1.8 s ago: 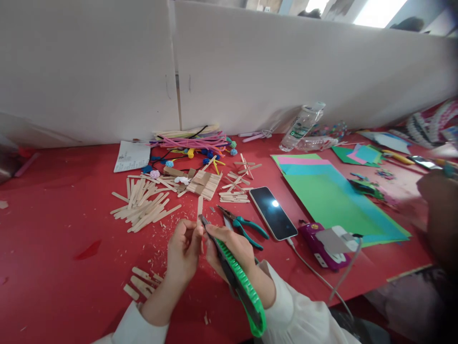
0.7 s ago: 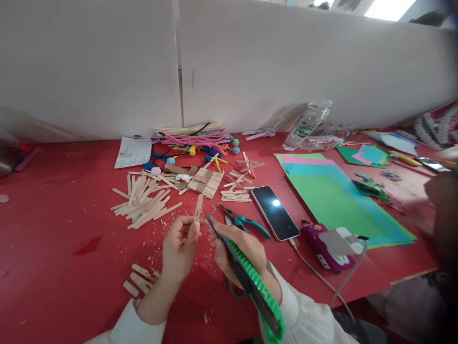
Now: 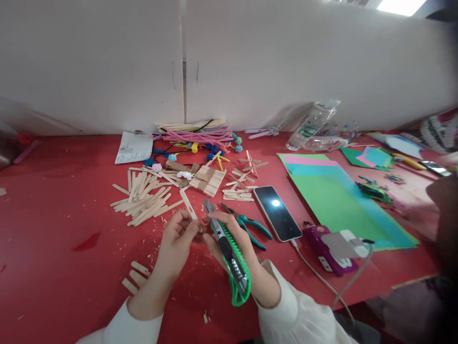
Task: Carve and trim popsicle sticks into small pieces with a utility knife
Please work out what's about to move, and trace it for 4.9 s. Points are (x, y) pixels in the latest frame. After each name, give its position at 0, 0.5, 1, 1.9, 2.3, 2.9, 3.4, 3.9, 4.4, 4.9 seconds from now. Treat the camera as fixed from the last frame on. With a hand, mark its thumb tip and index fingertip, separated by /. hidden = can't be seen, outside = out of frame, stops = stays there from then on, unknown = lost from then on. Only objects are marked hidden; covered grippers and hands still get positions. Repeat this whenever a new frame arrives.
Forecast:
green utility knife: (229, 250) (231, 252) (243, 253) (231, 277) (239, 272) (229, 283) (237, 274) (265, 284) (251, 278) (236, 268)
notched wooden popsicle stick: (190, 207) (194, 215) (191, 217) (191, 220) (191, 218) (193, 220) (191, 219) (201, 231) (199, 250) (198, 250)
left hand: (203, 220)/(196, 225) (205, 224)/(201, 234) (186, 212)/(188, 220) (188, 216)/(189, 227) (186, 218)/(191, 222) (187, 217)/(190, 227) (187, 217)/(191, 223) (193, 232)/(188, 237) (193, 247)/(192, 250) (191, 248)/(192, 256)
right hand: (210, 234)/(211, 220) (213, 234)/(211, 226) (221, 238)/(220, 228) (214, 252)/(201, 245) (216, 248)/(212, 238) (209, 254)/(198, 248) (216, 252)/(206, 243) (235, 265)/(235, 244) (219, 256)/(217, 257) (208, 247)/(208, 254)

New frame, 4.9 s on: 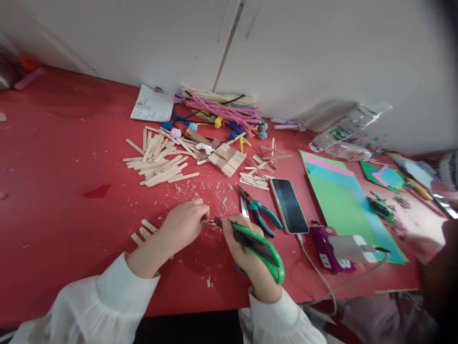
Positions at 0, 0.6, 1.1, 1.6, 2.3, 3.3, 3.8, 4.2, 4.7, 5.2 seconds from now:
green utility knife: (253, 244) (252, 233) (257, 244) (251, 252) (254, 234) (249, 248) (255, 254) (250, 254) (249, 245) (253, 230)

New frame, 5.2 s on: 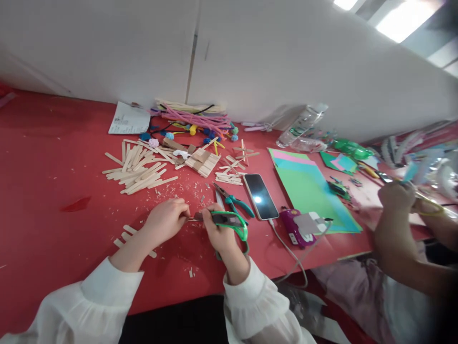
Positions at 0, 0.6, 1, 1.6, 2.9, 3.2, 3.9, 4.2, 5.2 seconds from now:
green utility knife: (225, 220) (218, 227) (221, 229) (222, 230) (226, 229) (224, 234) (228, 210) (227, 225) (228, 220)
right hand: (206, 209)/(204, 220) (199, 216)/(198, 222) (203, 217)/(198, 224) (202, 219)/(200, 223) (205, 215)/(201, 221) (202, 219)/(198, 222) (210, 205)/(210, 211) (206, 213)/(206, 219) (208, 210)/(208, 216)

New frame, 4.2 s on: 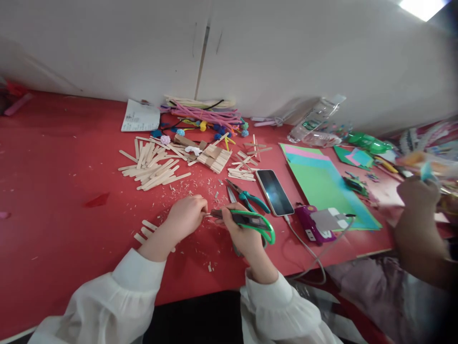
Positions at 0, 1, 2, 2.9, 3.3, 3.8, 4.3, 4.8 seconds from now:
green utility knife: (246, 220) (247, 215) (242, 232) (253, 231) (252, 231) (250, 234) (246, 230) (250, 224)
notched wooden popsicle stick: (207, 214) (208, 215) (207, 214) (212, 219) (214, 224) stops
left hand: (202, 212)/(205, 216) (201, 212)/(204, 216) (202, 211)/(204, 216) (204, 210)/(206, 212) (207, 218)/(210, 219) stops
right hand: (223, 208)/(223, 214) (226, 205)/(224, 211) (222, 216)/(219, 218) (229, 217)/(227, 219) (226, 216)/(223, 219) (225, 219)/(220, 222) (224, 217)/(221, 223) (229, 210)/(227, 217)

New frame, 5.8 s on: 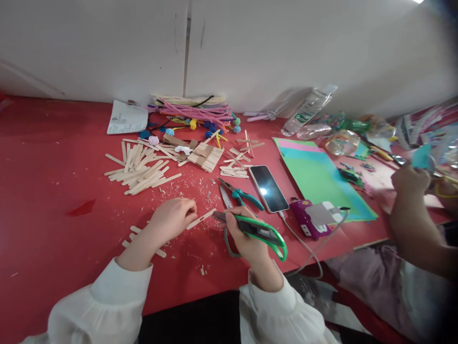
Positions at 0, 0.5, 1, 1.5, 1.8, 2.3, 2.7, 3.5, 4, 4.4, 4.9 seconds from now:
green utility knife: (254, 228) (240, 227) (242, 223) (244, 225) (242, 226) (244, 229) (241, 233) (240, 235) (242, 237) stops
left hand: (194, 215)/(192, 220) (196, 221)/(197, 223) (197, 225)/(198, 227) (203, 232)/(209, 202) (208, 234)/(212, 203) (210, 234)/(210, 203) stops
right hand: (226, 213)/(222, 216) (216, 214)/(216, 220) (221, 212)/(220, 218) (221, 211)/(221, 218) (220, 212)/(219, 217) (219, 214)/(218, 220) (219, 217)/(217, 224) stops

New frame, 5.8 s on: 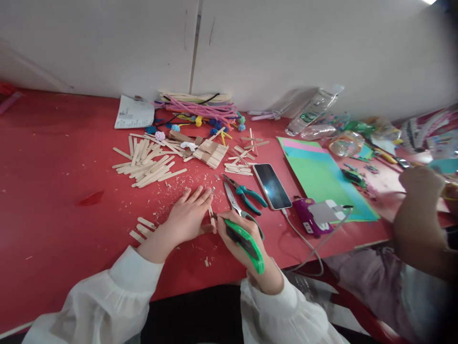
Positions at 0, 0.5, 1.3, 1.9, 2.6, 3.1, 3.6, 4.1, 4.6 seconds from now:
green utility knife: (241, 240) (253, 233) (272, 236) (269, 175) (264, 171) (265, 175) (265, 173) (270, 166) (266, 147)
notched wooden popsicle stick: (213, 220) (212, 219) (217, 201) (214, 169) (215, 170) (209, 170) (207, 171) (221, 176) hidden
left hand: (211, 224)/(213, 197) (214, 227)/(213, 196) (208, 206)/(208, 207) (212, 171)/(208, 175) (209, 176)/(209, 181) (208, 175)/(206, 178) (207, 176)/(205, 177) (210, 170)/(204, 183) (202, 166)/(196, 180)
right hand: (222, 219)/(216, 222) (228, 214)/(225, 217) (249, 215)/(243, 212) (244, 164)/(241, 163) (246, 161)/(241, 163) (246, 164)/(242, 165) (247, 163)/(241, 165) (250, 165)/(244, 171) (256, 150)/(254, 150)

